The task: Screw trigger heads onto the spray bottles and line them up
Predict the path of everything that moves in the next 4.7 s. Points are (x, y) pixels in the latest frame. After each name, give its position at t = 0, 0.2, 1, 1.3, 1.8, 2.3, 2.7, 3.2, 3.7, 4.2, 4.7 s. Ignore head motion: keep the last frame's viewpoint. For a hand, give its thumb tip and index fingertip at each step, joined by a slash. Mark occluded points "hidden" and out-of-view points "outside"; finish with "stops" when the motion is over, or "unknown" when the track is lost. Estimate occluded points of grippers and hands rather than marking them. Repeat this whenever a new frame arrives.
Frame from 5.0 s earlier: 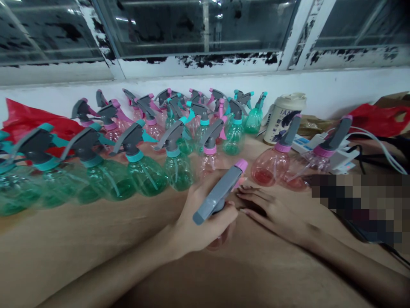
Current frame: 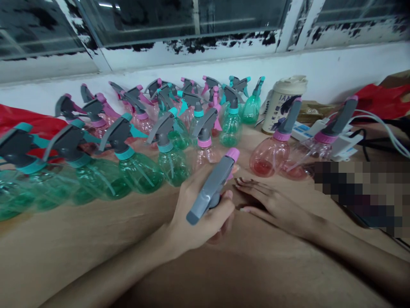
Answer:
pink spray bottle with grey trigger head: hidden (215, 204) (215, 204) (216, 204) (217, 204) (224, 208) (243, 171) (240, 150) (241, 144) stops
pink spray bottle with grey trigger head: (274, 146) (274, 146) (274, 146) (274, 146) (274, 146) (274, 146) (274, 146) (274, 146) (274, 146) (275, 143) (282, 166)
right hand: (246, 210)/(236, 186) (246, 210)/(236, 185) (246, 210)/(236, 186) (245, 211)/(236, 185) (241, 235)/(232, 194) (211, 257)/(217, 202) (234, 196)/(245, 173) (234, 164)/(249, 149) (261, 155)/(263, 145) (273, 147)/(279, 133) (277, 175)/(282, 158)

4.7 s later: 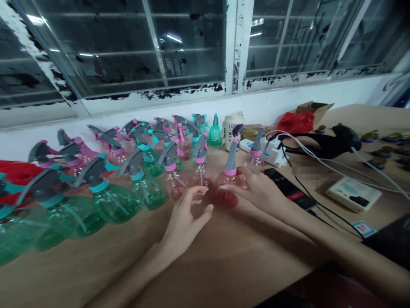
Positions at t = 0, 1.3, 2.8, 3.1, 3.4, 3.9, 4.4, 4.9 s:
pink spray bottle with grey trigger head: (229, 179) (157, 219) (159, 213) (156, 213) (152, 214) (154, 212) stops
left hand: (209, 206)/(208, 192) (179, 208)/(180, 205) (182, 211)/(188, 198) (181, 213)/(185, 202) (180, 210)/(182, 207) (180, 210)/(183, 203) stops
right hand: (227, 186)/(233, 173) (215, 220)/(207, 204) (219, 222)/(209, 204) (219, 222)/(208, 204) (219, 221)/(208, 206) (218, 222)/(208, 205) (218, 225)/(208, 208) (218, 226)/(210, 210)

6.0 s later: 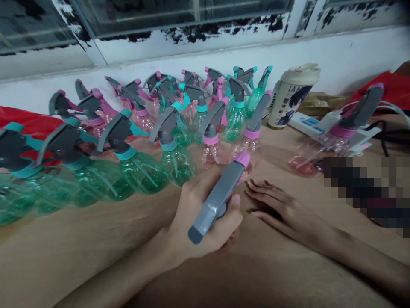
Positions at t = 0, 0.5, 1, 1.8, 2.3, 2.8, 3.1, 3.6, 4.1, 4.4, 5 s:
pink spray bottle with grey trigger head: (220, 212) (220, 212) (221, 213) (221, 208) (222, 209) (221, 211) (221, 209) (222, 211) (278, 218) (314, 222) outside
pink spray bottle with grey trigger head: (332, 139) (332, 139) (332, 139) (332, 139) (332, 139) (332, 139) (332, 139) (332, 139) (332, 139) (332, 139) (341, 136)
left hand: (233, 198)/(242, 188) (229, 206)/(243, 193) (230, 203)/(232, 203) (233, 193)/(227, 202) (231, 203)/(246, 199) (232, 199)/(238, 197) (237, 192)/(240, 195) (243, 197)/(247, 180) unknown

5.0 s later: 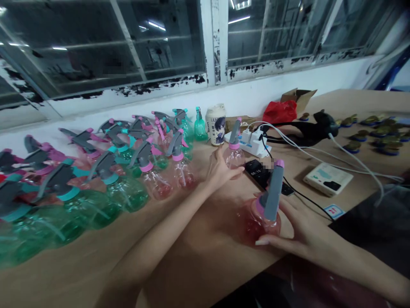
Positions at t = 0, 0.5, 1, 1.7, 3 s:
pink spray bottle with grey trigger head: (264, 214) (286, 182) (209, 161) (206, 158) (206, 158)
pink spray bottle with grey trigger head: (234, 153) (215, 193) (175, 236) (177, 227) (173, 223)
left hand: (243, 169)/(225, 146) (223, 215)/(210, 189) (181, 264)/(176, 227) (182, 256)/(176, 217) (178, 245)/(174, 198)
right hand: (263, 241)/(258, 199) (278, 207)/(277, 180) (204, 172)/(209, 154) (205, 170)/(212, 148) (210, 175)/(214, 156)

